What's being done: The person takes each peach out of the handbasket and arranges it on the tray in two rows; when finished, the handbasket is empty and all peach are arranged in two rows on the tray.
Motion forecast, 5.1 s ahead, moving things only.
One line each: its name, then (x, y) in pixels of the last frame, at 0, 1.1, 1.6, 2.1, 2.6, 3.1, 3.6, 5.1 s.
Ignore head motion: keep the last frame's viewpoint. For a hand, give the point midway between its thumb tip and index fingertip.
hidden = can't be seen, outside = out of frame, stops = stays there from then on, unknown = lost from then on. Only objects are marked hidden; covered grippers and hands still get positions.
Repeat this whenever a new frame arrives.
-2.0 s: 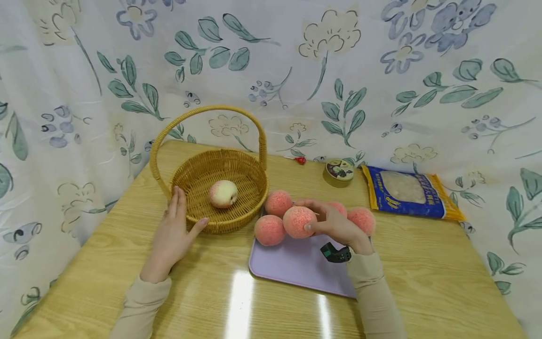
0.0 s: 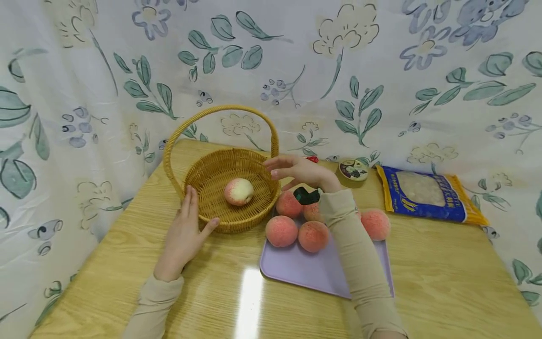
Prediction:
pale yellow and pink peach: (238, 192) (231, 202) (233, 188) (251, 172) (276, 173) (292, 178) (322, 191) (348, 236)
right hand: (262, 171) (218, 199) (223, 183) (244, 167) (270, 167) (288, 174) (319, 188) (344, 240)

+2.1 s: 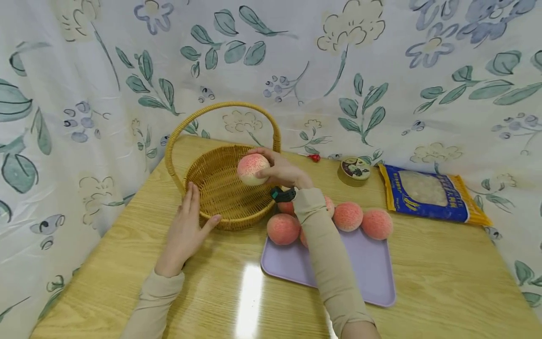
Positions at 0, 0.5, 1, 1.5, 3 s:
pale yellow and pink peach: (253, 169) (278, 171) (294, 176) (324, 189) (350, 235)
right hand: (246, 164) (273, 165) (290, 172) (322, 187) (346, 239)

